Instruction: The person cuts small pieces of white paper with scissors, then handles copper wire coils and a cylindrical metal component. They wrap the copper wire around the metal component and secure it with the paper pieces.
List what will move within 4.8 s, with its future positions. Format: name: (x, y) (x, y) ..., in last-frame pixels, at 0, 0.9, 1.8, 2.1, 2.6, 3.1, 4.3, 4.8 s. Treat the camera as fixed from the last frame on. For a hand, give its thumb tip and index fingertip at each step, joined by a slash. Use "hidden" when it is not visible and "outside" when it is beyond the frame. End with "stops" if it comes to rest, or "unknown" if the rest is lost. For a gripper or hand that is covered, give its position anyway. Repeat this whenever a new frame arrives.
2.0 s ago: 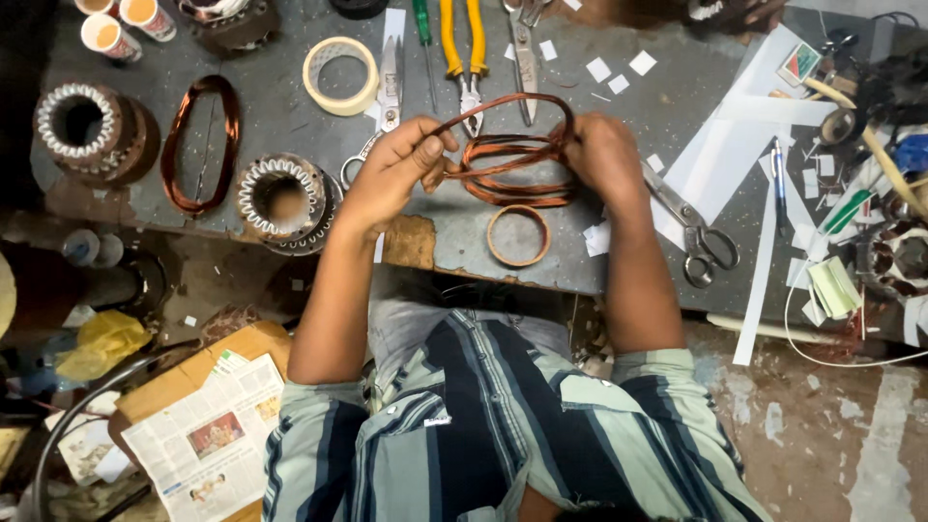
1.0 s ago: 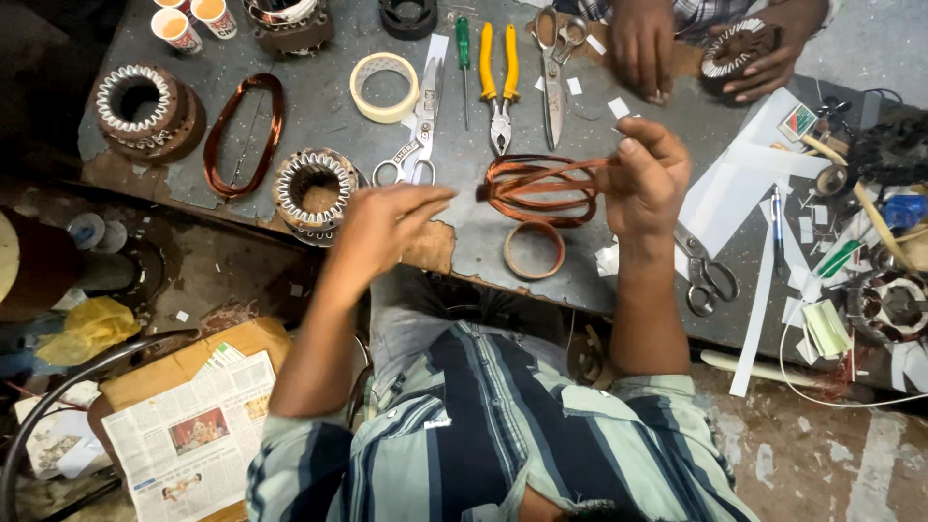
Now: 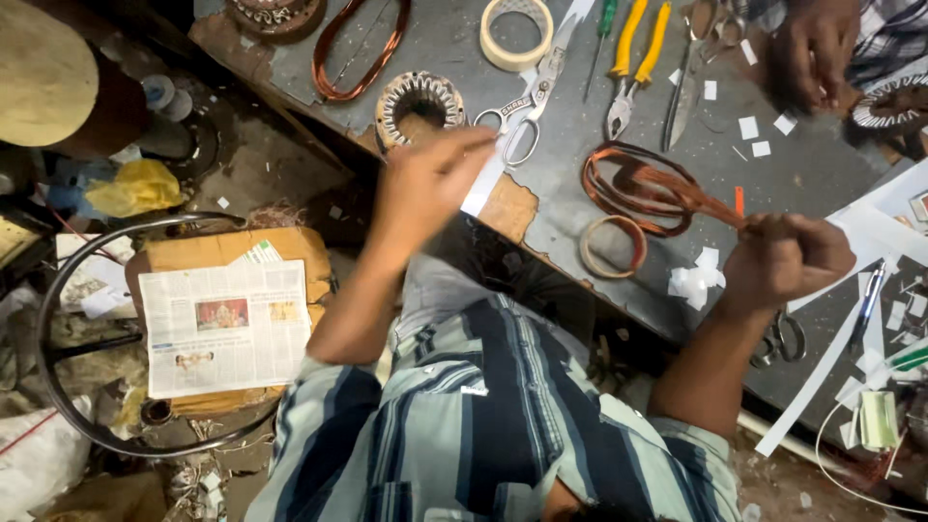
copper wire coil: (682, 196) (668, 260) (688, 188) (723, 136) (746, 129) (731, 141) (729, 139) (741, 141)
left hand: (489, 156)/(491, 136) (586, 272)/(593, 267) (629, 230)/(645, 212) (576, 214)/(590, 208) (706, 402)/outside (781, 440)/outside (592, 218)/(592, 214) (615, 223)/(613, 218)
right hand: (787, 228)/(794, 222) (723, 285)/(727, 278) (655, 230)/(664, 215) (702, 170)/(709, 164) (720, 163)/(727, 159) (707, 169)/(714, 161) (694, 176)/(703, 166) (707, 174)/(715, 162)

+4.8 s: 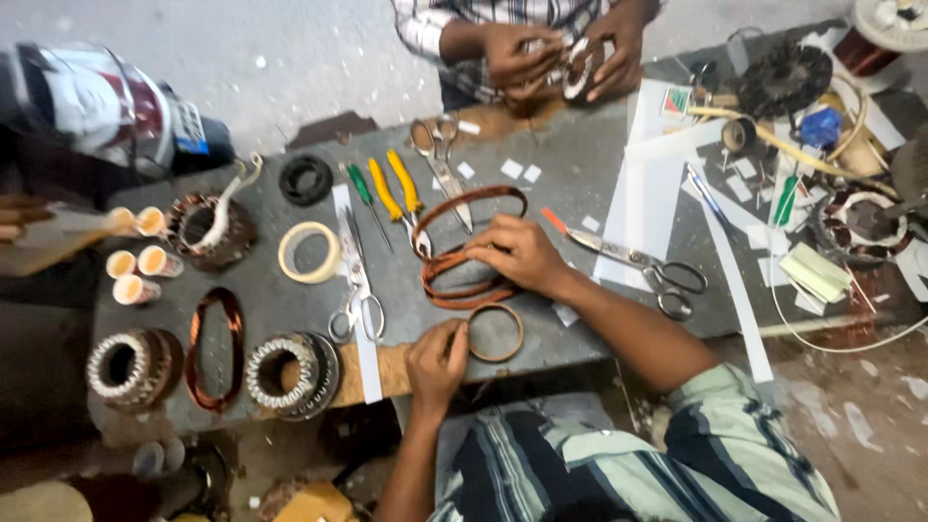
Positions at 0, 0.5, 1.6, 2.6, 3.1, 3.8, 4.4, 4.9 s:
copper wire coil: (470, 223) (449, 219) (433, 208) (460, 219) (465, 227) stops
left hand: (461, 326)/(458, 323) (451, 321)/(449, 318) (437, 297)/(432, 293) (458, 321)/(454, 316) stops
right hand: (474, 254)/(472, 244) (457, 245)/(453, 240) (441, 237)/(439, 231) (465, 254)/(463, 243) (464, 265)/(465, 251) stops

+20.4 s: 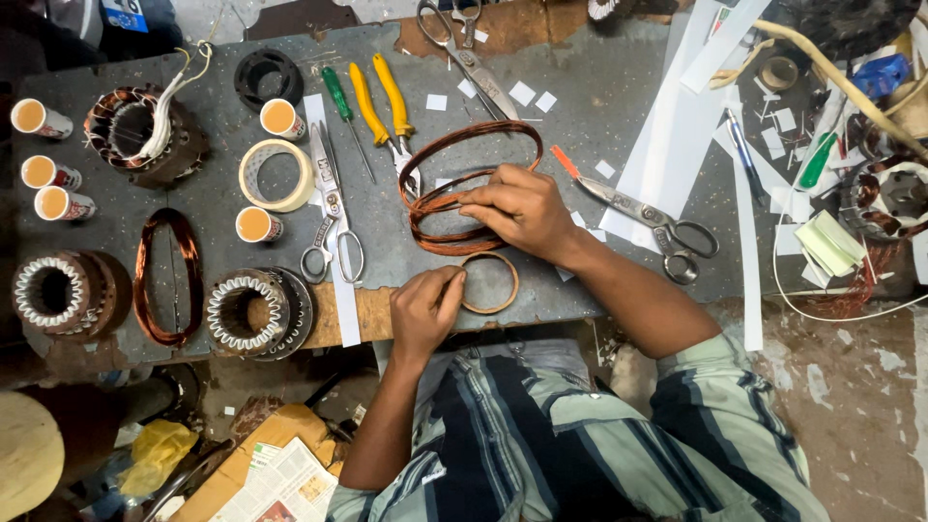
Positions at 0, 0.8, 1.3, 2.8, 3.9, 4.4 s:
metal rotor with shaft and white paper inserts: (605, 9) (605, 9) (605, 9) (605, 9) (605, 9) (484, 282)
left hand: (460, 274)/(456, 272) (460, 274)/(457, 271) (462, 274)/(458, 272) (499, 257)/(489, 248) (401, 109)/(396, 125) (405, 273)/(401, 271)
right hand: (468, 212)/(466, 198) (467, 214)/(467, 199) (467, 214)/(468, 200) (473, 224)/(471, 208) (478, 194)/(483, 180) (468, 176)/(469, 170)

